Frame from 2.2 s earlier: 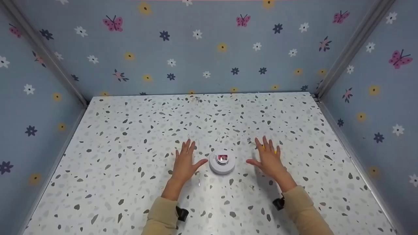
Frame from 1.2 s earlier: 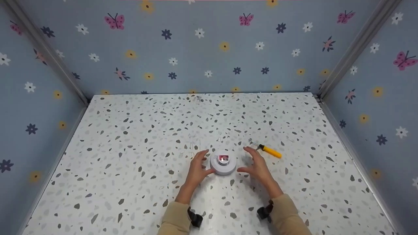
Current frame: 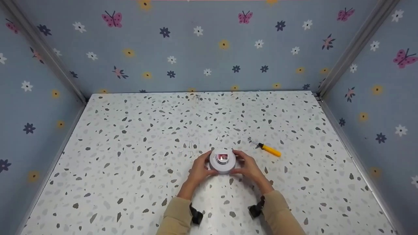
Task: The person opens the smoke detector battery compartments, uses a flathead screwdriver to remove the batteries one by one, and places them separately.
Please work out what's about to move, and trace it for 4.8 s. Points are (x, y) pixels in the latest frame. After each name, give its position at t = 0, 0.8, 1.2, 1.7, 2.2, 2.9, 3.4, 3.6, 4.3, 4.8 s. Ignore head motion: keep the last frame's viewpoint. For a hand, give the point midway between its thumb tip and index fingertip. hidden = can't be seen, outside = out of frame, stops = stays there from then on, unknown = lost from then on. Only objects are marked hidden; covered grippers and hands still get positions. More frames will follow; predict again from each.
left hand: (210, 158) (211, 158) (210, 157) (210, 156) (211, 155) (211, 153) (211, 153) (211, 153) (210, 150) (210, 147)
right hand: (226, 158) (226, 157) (228, 157) (228, 155) (229, 155) (230, 154) (230, 154) (230, 153) (230, 151) (230, 146)

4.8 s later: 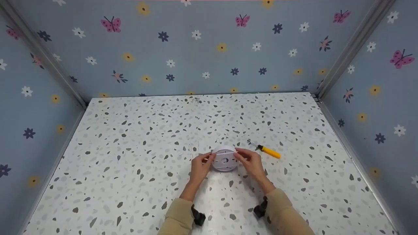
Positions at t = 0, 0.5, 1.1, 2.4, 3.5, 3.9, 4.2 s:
left hand: (209, 150) (211, 151) (212, 155) (212, 160) stops
right hand: (229, 148) (228, 149) (227, 152) (228, 158) (227, 156) (227, 154) (226, 152)

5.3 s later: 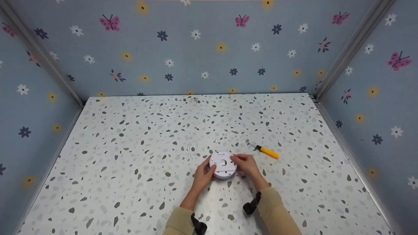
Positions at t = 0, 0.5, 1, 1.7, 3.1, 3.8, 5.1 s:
right hand: (227, 152) (226, 153) (226, 153) (226, 153) (221, 158) stops

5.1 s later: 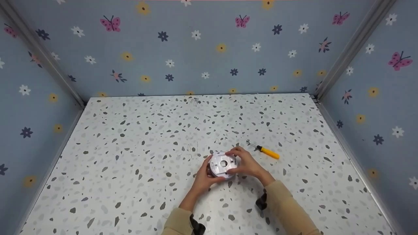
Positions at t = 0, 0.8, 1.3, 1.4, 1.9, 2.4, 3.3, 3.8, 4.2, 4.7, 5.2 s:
white plastic battery cover plate: (223, 164) (225, 163) (230, 161) (233, 161) (245, 161) (252, 159) stops
right hand: (221, 160) (222, 159) (228, 158) (231, 158) (243, 157) (250, 156) (248, 155) (248, 157) (250, 156) (258, 152) (263, 149)

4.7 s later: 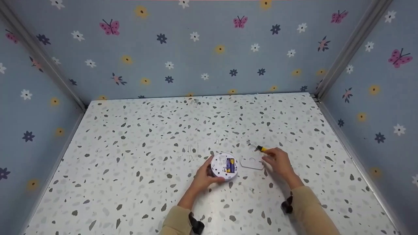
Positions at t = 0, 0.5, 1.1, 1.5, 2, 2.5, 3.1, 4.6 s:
yellow-handled flathead screwdriver: (265, 150) (265, 151) (265, 152) (265, 150) (264, 150) (265, 146) (264, 151) (248, 165)
left hand: (214, 163) (212, 164) (207, 161) (206, 158) (205, 155) (206, 155) (213, 159) (217, 161)
right hand: (258, 152) (263, 149) (268, 151) (269, 152) (269, 151) (270, 145) (271, 149) (260, 163)

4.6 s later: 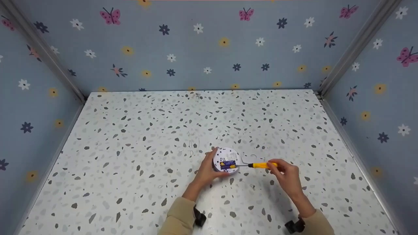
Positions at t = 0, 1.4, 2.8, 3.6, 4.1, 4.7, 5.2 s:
yellow-handled flathead screwdriver: (257, 165) (250, 160) (250, 159) (254, 160) (255, 160) stops
right hand: (263, 160) (247, 155) (250, 151) (257, 151) (260, 151) (262, 150) (264, 151)

